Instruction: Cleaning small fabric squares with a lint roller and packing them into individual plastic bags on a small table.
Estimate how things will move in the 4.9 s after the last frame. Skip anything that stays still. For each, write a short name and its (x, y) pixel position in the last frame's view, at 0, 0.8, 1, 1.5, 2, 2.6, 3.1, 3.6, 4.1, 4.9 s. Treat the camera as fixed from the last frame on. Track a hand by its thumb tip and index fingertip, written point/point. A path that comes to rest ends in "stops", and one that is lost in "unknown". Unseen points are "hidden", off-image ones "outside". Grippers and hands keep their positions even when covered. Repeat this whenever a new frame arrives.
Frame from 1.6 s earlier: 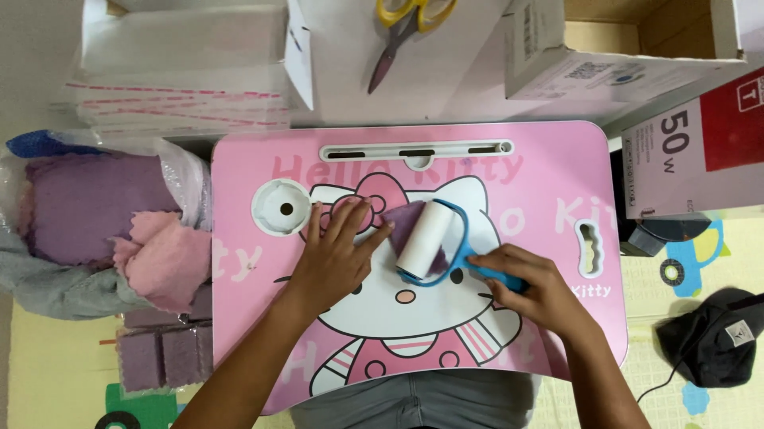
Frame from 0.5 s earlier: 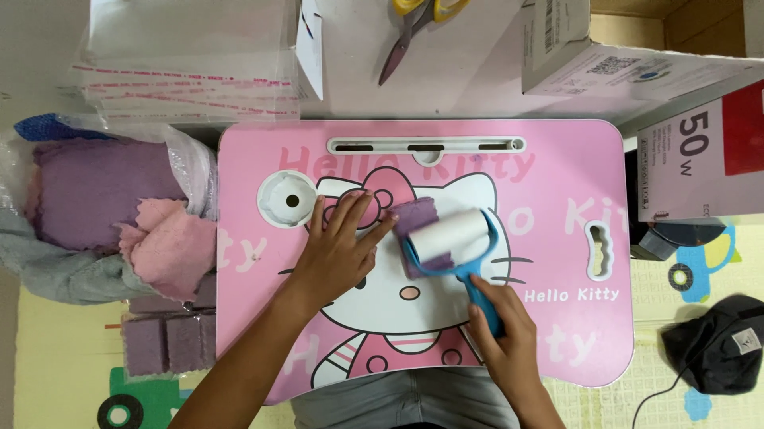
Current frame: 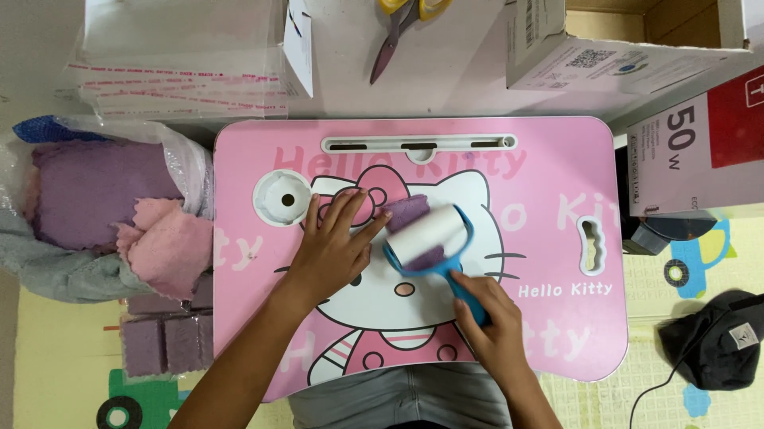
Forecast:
blue-handled lint roller: (439, 259) (455, 276) (439, 246) (438, 230) (477, 268) (436, 242) (453, 285) (431, 220) (427, 221) (438, 226)
right hand: (453, 302)/(452, 276) (477, 319)/(473, 290) (466, 279)/(457, 258) (473, 251)/(453, 233) (501, 311)/(495, 282) (443, 286)/(447, 256) (461, 333)/(464, 305) (452, 254)/(443, 231) (461, 239)/(444, 225) (470, 246)/(456, 233)

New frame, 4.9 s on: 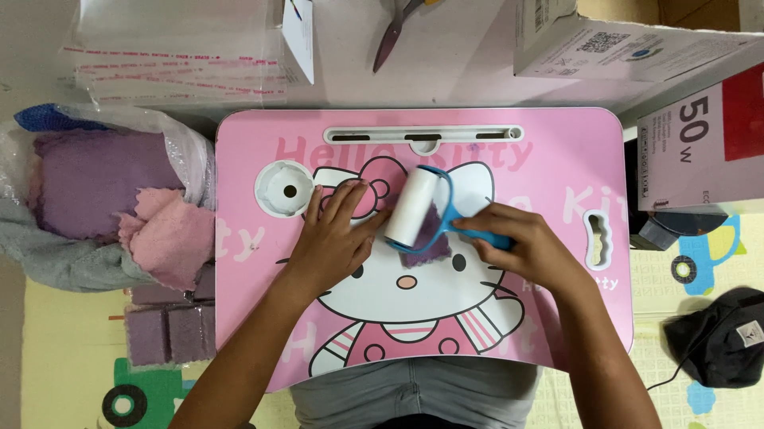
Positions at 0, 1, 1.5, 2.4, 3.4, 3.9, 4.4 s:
blue-handled lint roller: (439, 219) (457, 240) (449, 227) (443, 243) (456, 266) (428, 242) (461, 231)
right hand: (472, 240)/(457, 226) (468, 286)/(469, 256) (457, 272)/(459, 242) (458, 288)/(455, 255) (465, 311)/(468, 282) (462, 265)/(447, 255) (492, 255)/(479, 243)

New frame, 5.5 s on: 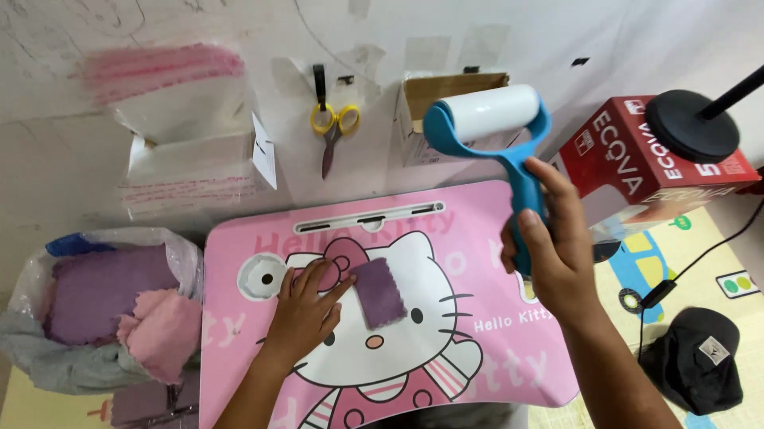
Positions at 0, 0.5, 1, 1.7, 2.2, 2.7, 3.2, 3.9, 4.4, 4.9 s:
blue-handled lint roller: (504, 157) (479, 140) (471, 132) (439, 115) stops
small clear plastic bag: hidden hidden hidden hidden hidden hidden hidden (174, 79) (129, 7) (283, 200)
left hand: (338, 305)/(351, 273) (337, 306)/(349, 277) (338, 306)/(351, 276) (334, 295)/(341, 263) (217, 210)/(190, 186) (186, 162)/(175, 139) (190, 154)/(172, 128) (122, 39)/(119, 34) outside (217, 194)/(233, 174)
right hand: (525, 212)/(529, 160) (495, 163)/(486, 124) (486, 128)/(468, 108) (548, 163)/(537, 156) (342, 213)/(331, 193) (234, 161)/(206, 134) (234, 133)/(225, 127) (213, 73)/(209, 66) (214, 9)/(218, 2) (336, 219)/(347, 219)

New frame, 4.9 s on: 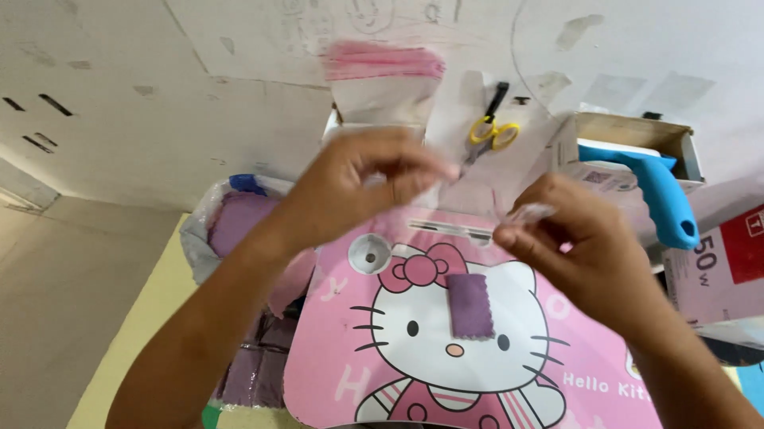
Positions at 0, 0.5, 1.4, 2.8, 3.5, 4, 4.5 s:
folded purple fabric square: (470, 306) (470, 306) (470, 306) (470, 306) (446, 298) (435, 312) (449, 293)
small clear plastic bag: (468, 205) (441, 279) (425, 304) (434, 315) (410, 322) (402, 320) (405, 316)
left hand: (432, 184)/(449, 173) (421, 276)/(418, 270) (420, 310)/(422, 314) (427, 297)/(430, 288) (412, 286)/(417, 286) stops
right hand: (499, 236)/(507, 238) (463, 275)/(462, 251) (437, 305)/(434, 287) (448, 308)/(446, 280) (457, 292)/(457, 276) (443, 317)/(458, 290) (459, 297)/(467, 282)

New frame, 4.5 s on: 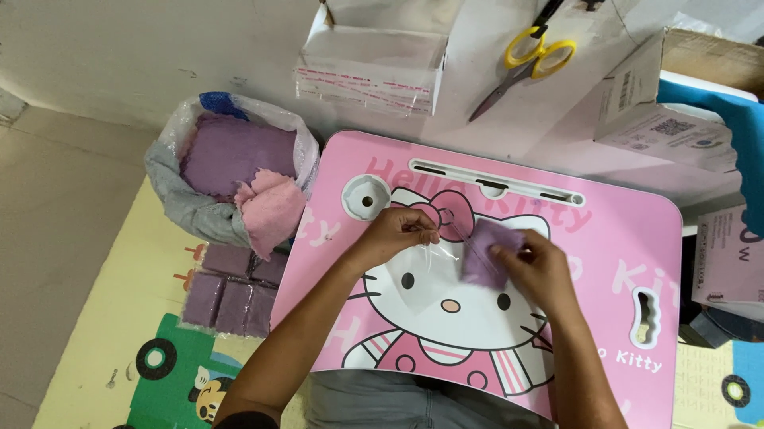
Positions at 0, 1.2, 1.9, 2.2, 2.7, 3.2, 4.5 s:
folded purple fabric square: (491, 254) (521, 242) (520, 257) (522, 262) (523, 268) (523, 271) (530, 260)
small clear plastic bag: (427, 269) (452, 276) (442, 265) (443, 266) (441, 271) (446, 275) (461, 273)
left hand: (438, 236)/(439, 234) (456, 246)/(457, 242) (464, 235)/(465, 234) (467, 232)/(468, 236) (470, 232)/(472, 235) (464, 230)/(470, 234) (471, 252)/(469, 236)
right hand: (490, 252)/(501, 236) (493, 243)/(509, 230) (490, 254)/(495, 241) (489, 258)/(493, 250) (487, 260)/(489, 259) (484, 264)/(493, 268) (488, 245)/(494, 228)

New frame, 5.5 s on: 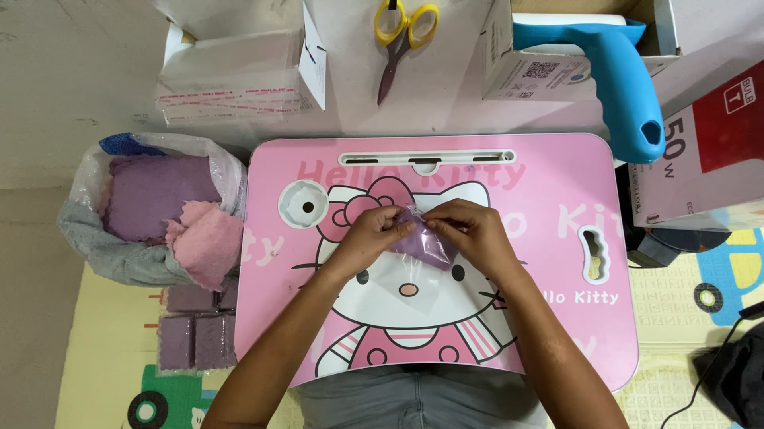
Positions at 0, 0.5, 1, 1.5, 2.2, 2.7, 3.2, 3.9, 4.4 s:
folded purple fabric square: (423, 241) (420, 248) (418, 249) (415, 239) (409, 227) (410, 229) (416, 228) (418, 230) (413, 226)
small clear plastic bag: (418, 262) (414, 262) (413, 260) (414, 238) (410, 225) (411, 226) (417, 216) (420, 212) (414, 209)
left hand: (412, 222)/(413, 220) (414, 223)/(417, 216) (412, 224)/(414, 213) (405, 215)/(411, 201) (397, 205)/(399, 188) (399, 203)/(397, 186) (402, 209)/(405, 199) (402, 206)/(406, 179) (395, 198)/(399, 179)
right hand: (430, 223)/(425, 215) (425, 237)/(420, 224) (429, 230)/(423, 212) (433, 221)/(438, 196) (432, 210)/(428, 206) (434, 209)/(438, 194) (445, 201)/(457, 177) (434, 208)/(456, 182) (431, 213)/(432, 207)

